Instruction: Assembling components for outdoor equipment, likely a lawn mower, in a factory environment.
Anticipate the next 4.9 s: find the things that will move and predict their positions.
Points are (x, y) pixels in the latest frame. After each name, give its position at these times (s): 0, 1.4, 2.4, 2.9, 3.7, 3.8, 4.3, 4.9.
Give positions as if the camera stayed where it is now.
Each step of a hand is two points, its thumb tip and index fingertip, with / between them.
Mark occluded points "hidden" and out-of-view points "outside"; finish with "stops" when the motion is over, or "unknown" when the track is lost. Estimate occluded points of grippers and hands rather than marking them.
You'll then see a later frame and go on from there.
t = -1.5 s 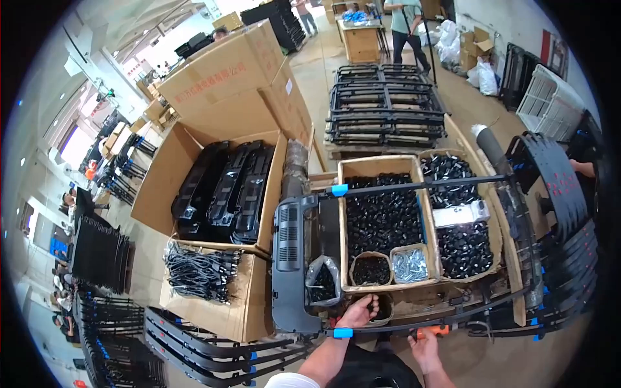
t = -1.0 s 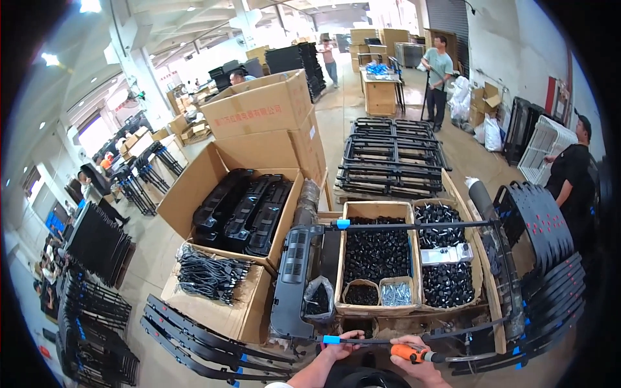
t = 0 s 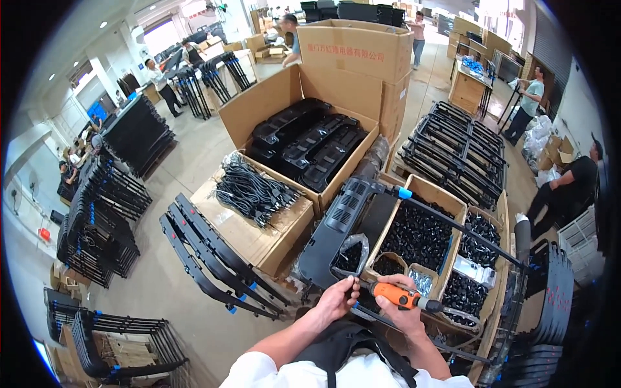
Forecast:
orange pneumatic screwdriver: (400, 296) (350, 204) (350, 205) (353, 202) (352, 202) (351, 202) (341, 207) (342, 203)
handful of small black screws: (349, 294) (342, 257) (340, 263) hidden hidden hidden hidden hidden
left hand: (351, 277)/(356, 283) (340, 244)/(347, 244) (341, 252)/(348, 249) (321, 232)/(321, 231) (328, 236)/(325, 227) (327, 236)/(325, 227) (327, 236)/(326, 228) (327, 230)/(326, 226)
right hand: (379, 300)/(390, 280) (334, 210)/(343, 195) (334, 212)/(342, 195) (337, 209)/(345, 193) (337, 209)/(345, 193) (336, 209)/(343, 194) (329, 214)/(332, 200) (331, 212)/(334, 196)

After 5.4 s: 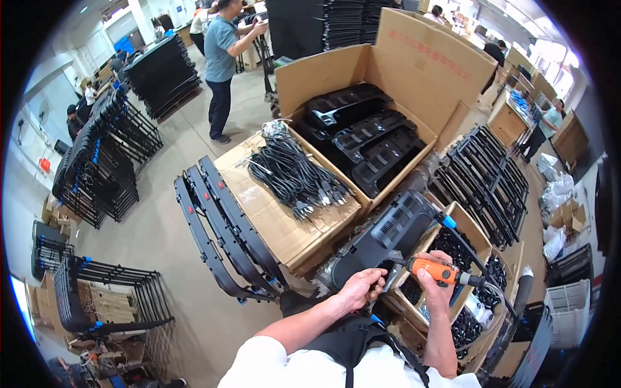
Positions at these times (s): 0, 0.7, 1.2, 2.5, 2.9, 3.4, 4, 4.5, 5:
orange pneumatic screwdriver: (438, 271) (443, 323) (433, 322) (412, 335) (416, 336) (403, 331) (392, 323) (380, 322) (387, 314)
handful of small black screws: (375, 285) (380, 324) (372, 316) (370, 316) (338, 325) hidden hidden hidden (341, 314)
left hand: (379, 272)/(385, 273) (386, 312)/(389, 314) (380, 302)/(384, 307) (372, 298)/(379, 304) (337, 310)/(346, 315) (341, 288)/(347, 291) (336, 275)/(331, 263) (327, 277)/(332, 280) (344, 302)/(347, 304)
right hand: (421, 272)/(433, 253) (428, 325)/(440, 306) (412, 323)/(427, 304) (392, 332)/(407, 318) (397, 334)/(412, 318) (382, 332)/(394, 315) (374, 324)/(384, 306) (364, 323)/(368, 309) (368, 319)/(373, 302)

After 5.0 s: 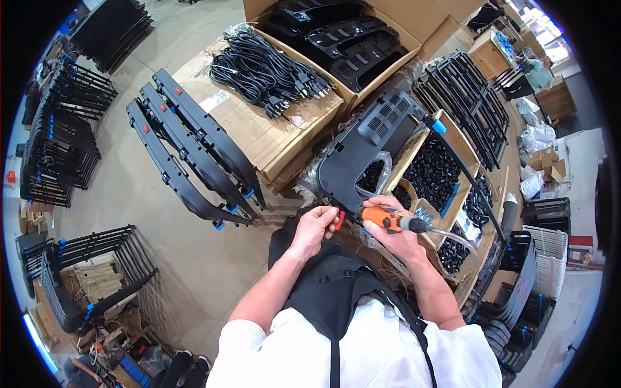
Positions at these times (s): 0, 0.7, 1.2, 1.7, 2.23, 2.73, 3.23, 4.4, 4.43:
orange pneumatic screwdriver: (388, 219) (386, 222) (382, 216) (362, 207) (376, 206) (388, 190) (378, 163) (400, 162) (405, 164)
handful of small black screws: (331, 224) (335, 221) (337, 221) (332, 228) (325, 219) (332, 197) (337, 192) (338, 186) (342, 184)
left hand: (334, 210)/(337, 212) (331, 201)/(340, 206) (333, 204)/(345, 206) (335, 214)/(343, 219) (329, 201)/(335, 209) (334, 177)/(342, 182) (332, 173)/(344, 177) (337, 165)/(345, 172) (341, 162)/(349, 170)
right hand: (366, 226)/(370, 205) (363, 227)/(370, 203) (359, 219)/(366, 195) (342, 211)/(345, 193) (350, 210)/(357, 187) (364, 194)/(372, 169) (355, 171)/(360, 146) (376, 169)/(383, 144) (380, 170)/(388, 145)

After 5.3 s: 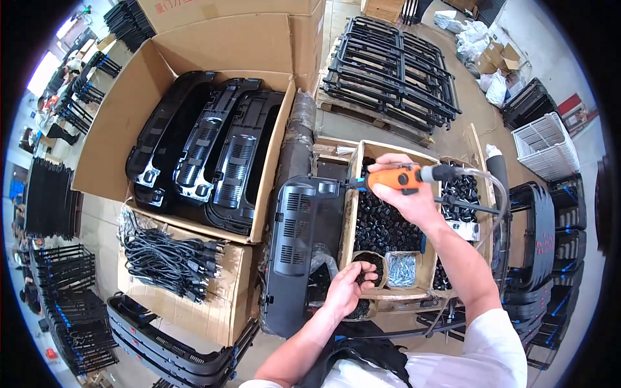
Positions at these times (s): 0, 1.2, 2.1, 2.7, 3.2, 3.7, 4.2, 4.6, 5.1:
orange pneumatic screwdriver: (398, 178) (356, 156) (357, 162) (369, 168) (361, 168) (340, 152) (325, 155) (326, 155) (331, 181)
handful of small black screws: (361, 277) (338, 216) (337, 215) (337, 214) (334, 202) (338, 210) (340, 233) (337, 234) (315, 216)
left hand: (357, 264)/(367, 264) (330, 198)/(339, 203) (341, 204)/(350, 209) (325, 195)/(336, 197) (320, 186)/(329, 184) (326, 196)/(335, 190) (330, 218)/(342, 214) (328, 220)/(337, 215) (299, 202)/(309, 200)
right hand: (377, 189)/(380, 165) (345, 176)/(339, 156) (345, 180)/(341, 165) (351, 185)/(346, 156) (345, 186)/(339, 158) (324, 170)/(322, 145) (313, 173)/(309, 156) (314, 174)/(311, 159) (316, 201)/(308, 169)

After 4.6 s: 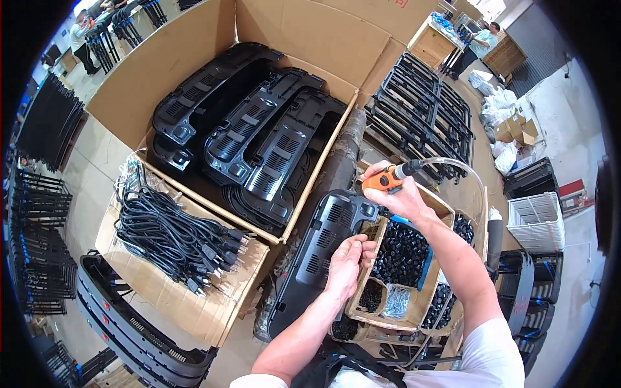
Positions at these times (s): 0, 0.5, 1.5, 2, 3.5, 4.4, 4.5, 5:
orange pneumatic screwdriver: (385, 179) (399, 208) (365, 200) (352, 198) (465, 339) (441, 346) (442, 338) (425, 277)
handful of small black screws: (362, 256) (346, 233) (349, 247) (346, 282) hidden hidden hidden hidden
left hand: (358, 240)/(366, 238) (334, 215)/(344, 216) (341, 234)/(351, 233) (338, 268)/(349, 267) (353, 322)/(341, 316) (358, 244)/(360, 238) (359, 241)/(361, 235) (380, 252)/(384, 257)
right hand: (368, 193)/(368, 178) (378, 221)/(378, 189) (345, 212)/(348, 183) (333, 212)/(334, 193) (457, 339)/(465, 325) (431, 345)/(439, 333) (432, 337)/(440, 324) (413, 273)/(420, 264)

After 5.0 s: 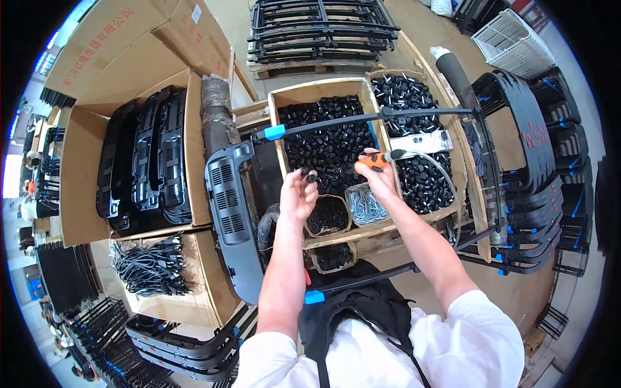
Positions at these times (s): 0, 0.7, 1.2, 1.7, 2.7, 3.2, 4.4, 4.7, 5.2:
small black plastic rollers: (309, 177) (335, 224) (325, 237) (336, 229) (297, 251) (287, 279) (256, 270) (266, 263) (256, 252)
silver metal pins: hidden hidden hidden (338, 227) (292, 251) hidden (243, 264) (255, 263) (245, 253)
left hand: (297, 170)/(306, 172) (327, 210)/(341, 212) (319, 228)/(327, 224) (328, 229)/(333, 230) (291, 248)/(302, 249) (277, 271)/(283, 266) (249, 272)/(255, 262) (256, 265)/(266, 258) (246, 252)/(259, 245)
right hand: (355, 166)/(363, 152) (364, 207)/(359, 194) (361, 191)/(362, 190) (339, 225)/(337, 223) (299, 252)/(291, 246) (261, 264)/(251, 256) (246, 259)/(243, 258) (256, 258)/(255, 256) (249, 248)/(240, 238)

